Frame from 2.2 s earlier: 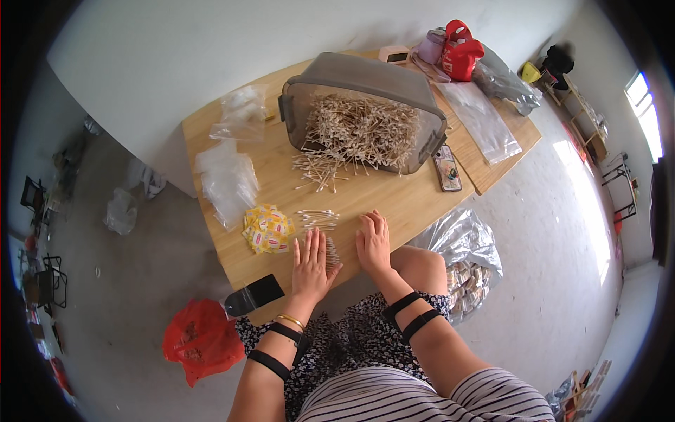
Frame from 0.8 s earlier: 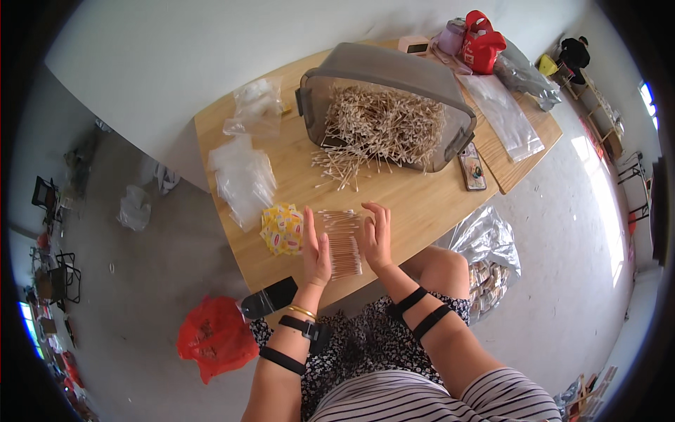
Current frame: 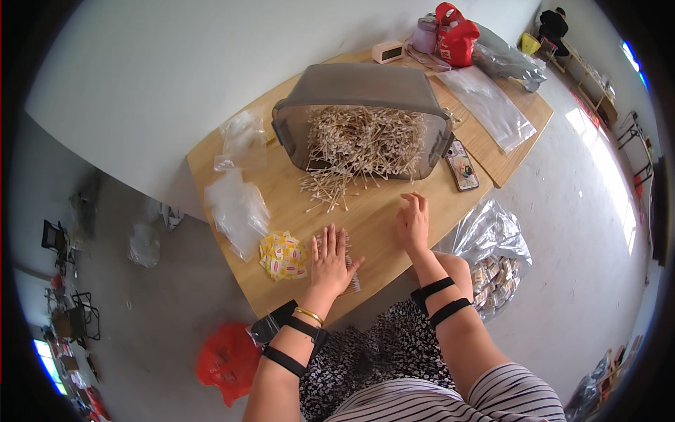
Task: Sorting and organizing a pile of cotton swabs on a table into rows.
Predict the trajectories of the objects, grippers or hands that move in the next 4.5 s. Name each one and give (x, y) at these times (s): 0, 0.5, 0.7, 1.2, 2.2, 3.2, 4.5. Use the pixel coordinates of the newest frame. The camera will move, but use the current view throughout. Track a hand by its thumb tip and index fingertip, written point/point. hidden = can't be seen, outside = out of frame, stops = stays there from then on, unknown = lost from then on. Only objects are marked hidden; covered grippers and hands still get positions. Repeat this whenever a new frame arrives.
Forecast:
left hand: (359, 259)/(342, 230) (339, 206)/(315, 192) (337, 202)/(307, 190) (314, 214)/(310, 205) (315, 229)/(311, 226) (311, 196)/(310, 195) (334, 207)/(328, 208)
right hand: (402, 211)/(404, 196) (393, 214)/(399, 200) stops

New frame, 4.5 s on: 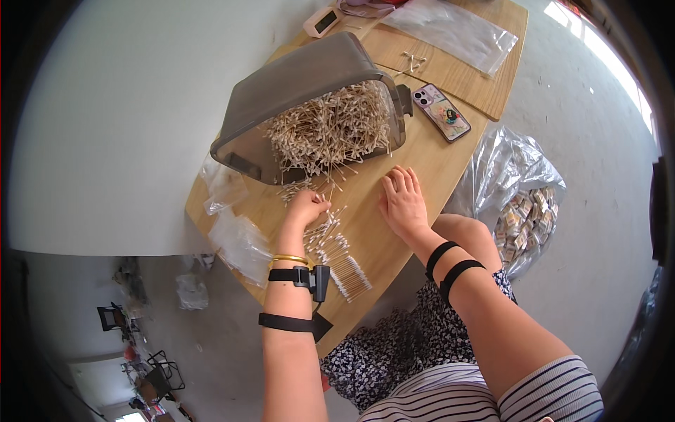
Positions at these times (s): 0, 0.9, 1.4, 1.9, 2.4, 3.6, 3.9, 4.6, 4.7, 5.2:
row of cotton swabs: (345, 271) (345, 271) (345, 271) (345, 271) (342, 259) stops
left hand: (330, 205)/(324, 207) (314, 220)/(313, 214) (319, 223)/(314, 213) (319, 226)/(318, 218) (342, 231)/(313, 211) (309, 228)/(294, 221) (311, 227)/(294, 220) (317, 253)/(314, 247) (317, 250)/(315, 245) (318, 242)/(314, 242)

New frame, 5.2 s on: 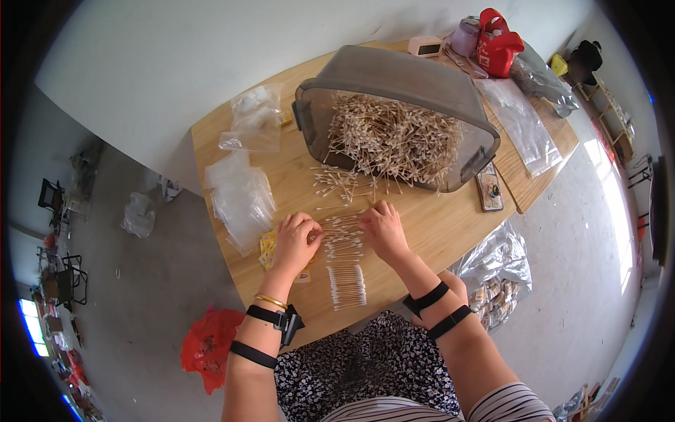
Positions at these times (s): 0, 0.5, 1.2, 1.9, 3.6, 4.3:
left hand: (321, 237)/(319, 234) (317, 244)/(320, 230) (334, 225)/(333, 199) (309, 228)/(299, 204) (359, 242)/(340, 207) (359, 250)/(339, 213)

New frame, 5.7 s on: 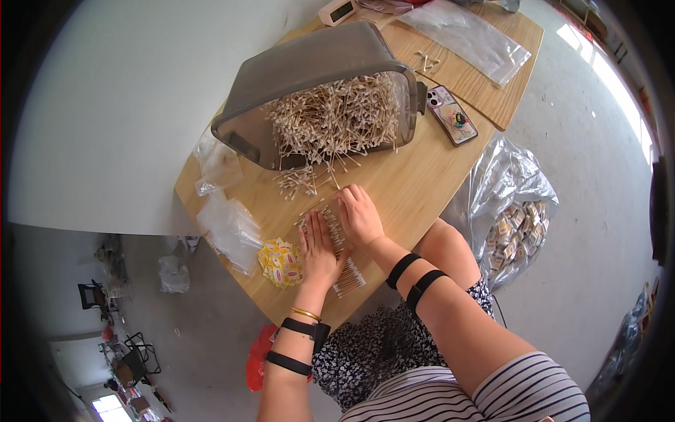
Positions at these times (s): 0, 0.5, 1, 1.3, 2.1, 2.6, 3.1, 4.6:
left hand: (348, 245)/(317, 214) (341, 234)/(312, 205) unknown
right hand: (340, 203)/(339, 198) (339, 203)/(337, 198) (339, 202)/(338, 198) (339, 202)/(338, 199) (338, 204)/(338, 198) (339, 203)/(338, 199) (340, 203)/(338, 200) (318, 204)/(311, 196)

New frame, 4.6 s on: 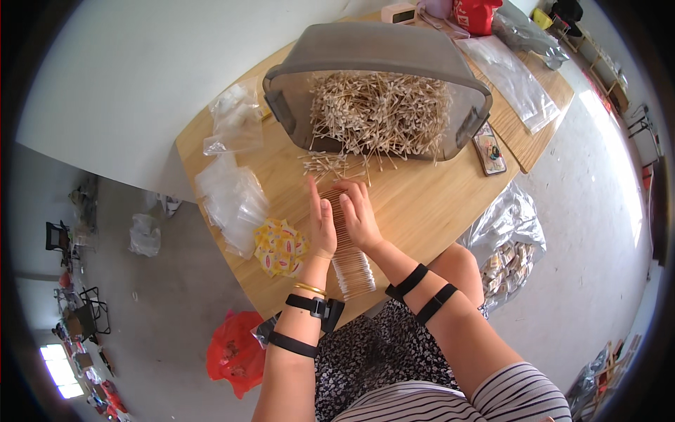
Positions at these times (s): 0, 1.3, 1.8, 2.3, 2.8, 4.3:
left hand: (317, 203)/(299, 181) (370, 237)/(338, 199) (369, 249)/(342, 213) (363, 232)/(331, 198) (365, 295)/(342, 248) (371, 265)/(343, 231)
right hand: (345, 196)/(338, 186) (383, 218)/(384, 211) (381, 216)/(382, 209) stops

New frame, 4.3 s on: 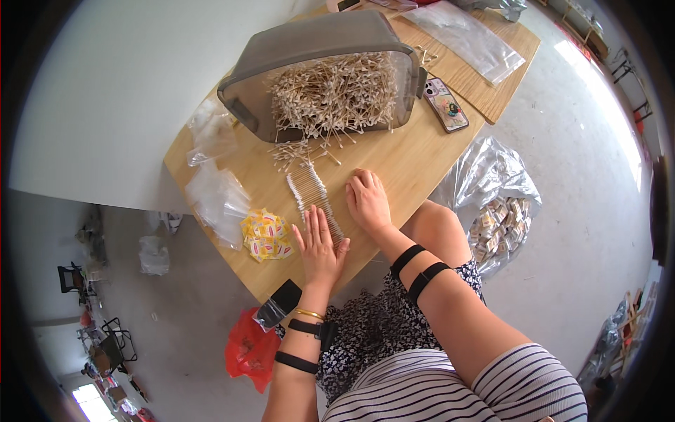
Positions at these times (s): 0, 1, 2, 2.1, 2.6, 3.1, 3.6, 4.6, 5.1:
left hand: (350, 238)/(318, 210) (362, 262)/(334, 233) (312, 234)/(287, 213) (320, 251)/(306, 233) (350, 332)/(329, 321) (366, 321)/(357, 309) (380, 321)/(387, 315) (391, 205)/(391, 187) (403, 212)/(394, 186)
right hand: (349, 188)/(351, 183) (350, 188)/(351, 184) (352, 185)/(354, 181) (355, 184)/(357, 180) (394, 245)/(403, 239) (379, 316)/(382, 305) (401, 293)/(398, 290) (437, 269)/(436, 272) (411, 275)/(410, 276)

